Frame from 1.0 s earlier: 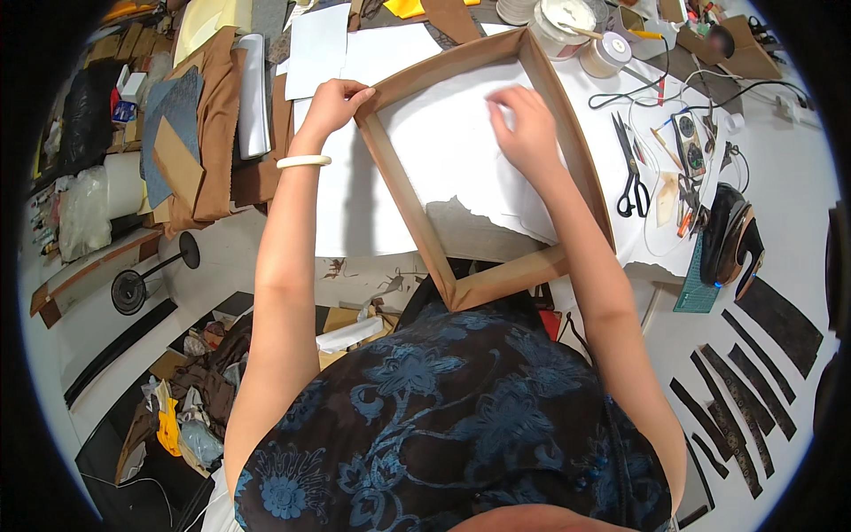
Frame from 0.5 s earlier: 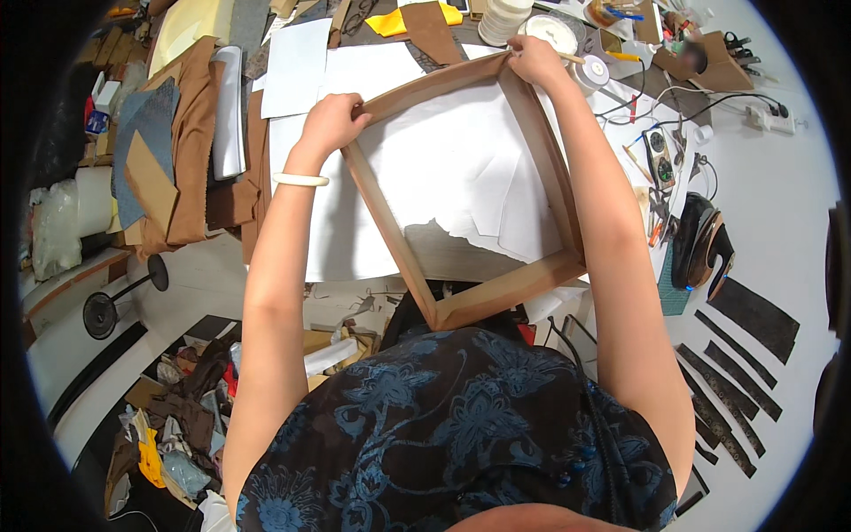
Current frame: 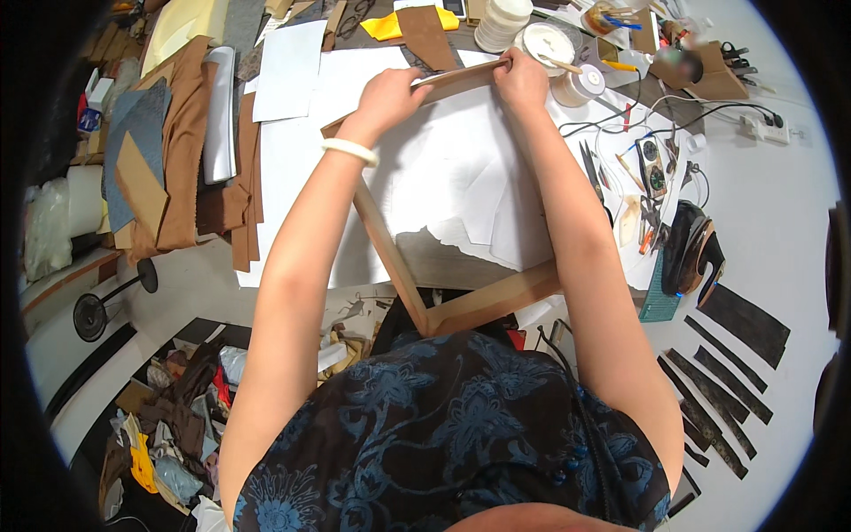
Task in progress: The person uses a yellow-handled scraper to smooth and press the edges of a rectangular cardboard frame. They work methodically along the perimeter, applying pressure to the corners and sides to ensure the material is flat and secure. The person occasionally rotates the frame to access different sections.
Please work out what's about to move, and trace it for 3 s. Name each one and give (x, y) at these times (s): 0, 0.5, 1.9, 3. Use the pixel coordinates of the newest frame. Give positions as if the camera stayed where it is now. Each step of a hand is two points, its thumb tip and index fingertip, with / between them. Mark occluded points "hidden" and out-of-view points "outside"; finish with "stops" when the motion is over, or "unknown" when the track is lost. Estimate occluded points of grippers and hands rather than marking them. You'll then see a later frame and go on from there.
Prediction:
left hand: (430, 90)/(420, 83) (484, 71)/(476, 69) (319, 135)/(325, 126) (324, 136)/(322, 130)
right hand: (501, 68)/(504, 60) (504, 70)/(505, 61) (335, 133)/(336, 129) (343, 133)/(329, 115)

